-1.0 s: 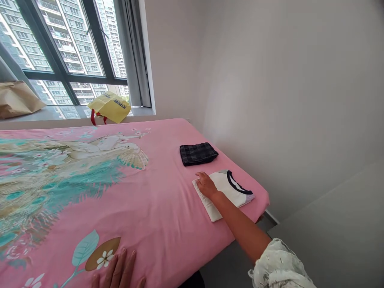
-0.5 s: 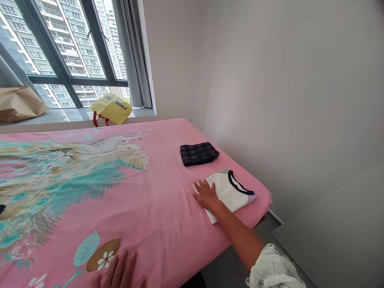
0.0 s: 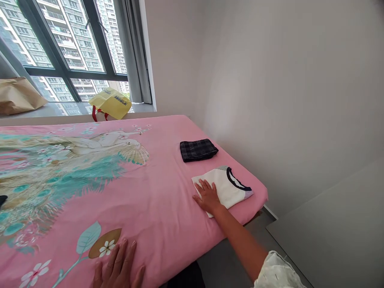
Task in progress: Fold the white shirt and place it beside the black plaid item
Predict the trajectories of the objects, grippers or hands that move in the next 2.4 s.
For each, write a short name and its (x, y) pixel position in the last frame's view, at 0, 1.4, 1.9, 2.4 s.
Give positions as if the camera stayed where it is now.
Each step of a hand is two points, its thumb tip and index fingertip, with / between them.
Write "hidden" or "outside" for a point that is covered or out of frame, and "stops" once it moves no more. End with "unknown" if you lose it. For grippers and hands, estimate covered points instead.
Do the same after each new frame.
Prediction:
right hand: (194, 195)/(196, 184) (203, 186)/(205, 177) (209, 178)/(218, 169) (209, 198)/(216, 187)

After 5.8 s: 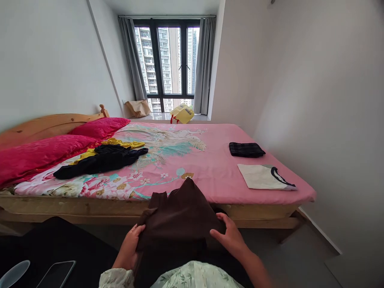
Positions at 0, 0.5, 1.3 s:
brown short-sleeved top: (180, 220) (180, 202) (174, 206)
left hand: (146, 227)/(146, 224) (150, 153)/(144, 148) (193, 210)/(190, 217)
right hand: (215, 232)/(217, 216) (226, 219)/(219, 212) (202, 256)/(199, 258)

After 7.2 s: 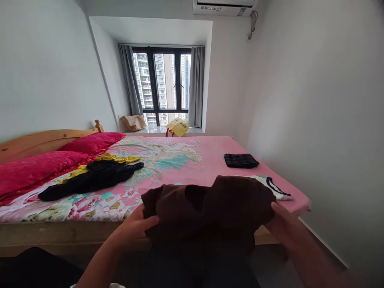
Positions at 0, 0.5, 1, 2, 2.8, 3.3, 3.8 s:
brown short-sleeved top: (207, 216) (199, 214) (192, 209) (192, 193) (189, 209) (198, 226) (199, 203)
left hand: (148, 209)/(152, 204) (127, 197)/(132, 194) (143, 174)/(146, 173) (172, 210)/(170, 204) (151, 243)/(151, 237) unknown
right hand: (275, 200)/(266, 192) (270, 195)/(267, 190) (245, 166)/(243, 163) (224, 196)/(226, 200) (234, 223)/(234, 218) (250, 223)/(249, 212) (237, 170)/(232, 164)

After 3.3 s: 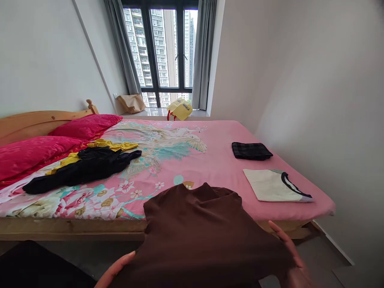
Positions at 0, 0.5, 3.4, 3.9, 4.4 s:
brown short-sleeved top: (201, 238) (203, 219) (190, 216) stops
right hand: (273, 246)/(269, 226) (260, 174)/(252, 165) (203, 192)/(200, 191) (199, 191)/(197, 186) unknown

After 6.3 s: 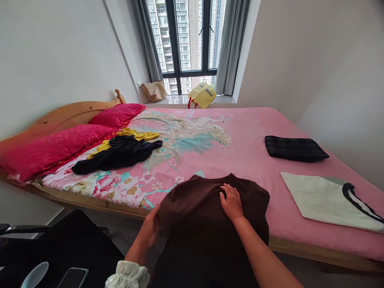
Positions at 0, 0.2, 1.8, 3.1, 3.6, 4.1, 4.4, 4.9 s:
brown short-sleeved top: (207, 228) (208, 225) (199, 168) (190, 172) (189, 169) (193, 176) (197, 178) (200, 183)
left hand: (165, 205)/(171, 203) (159, 196)/(162, 195) (152, 168)/(152, 164) (205, 191)/(211, 182) unknown
right hand: (223, 193)/(221, 187) (223, 192)/(221, 187) (264, 203)/(262, 203) (216, 188)/(214, 192) (221, 181)/(221, 185) (236, 205)/(236, 203) (243, 207)/(241, 204) (250, 219)/(250, 225)

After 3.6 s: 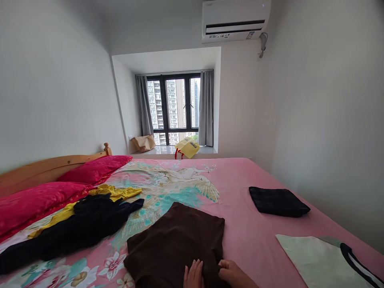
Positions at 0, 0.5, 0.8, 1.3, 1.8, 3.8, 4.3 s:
brown short-sleeved top: (177, 244) (182, 254) (187, 259) (190, 270) (190, 286) outside outside
right hand: (217, 265)/(218, 271) outside outside outside outside outside outside

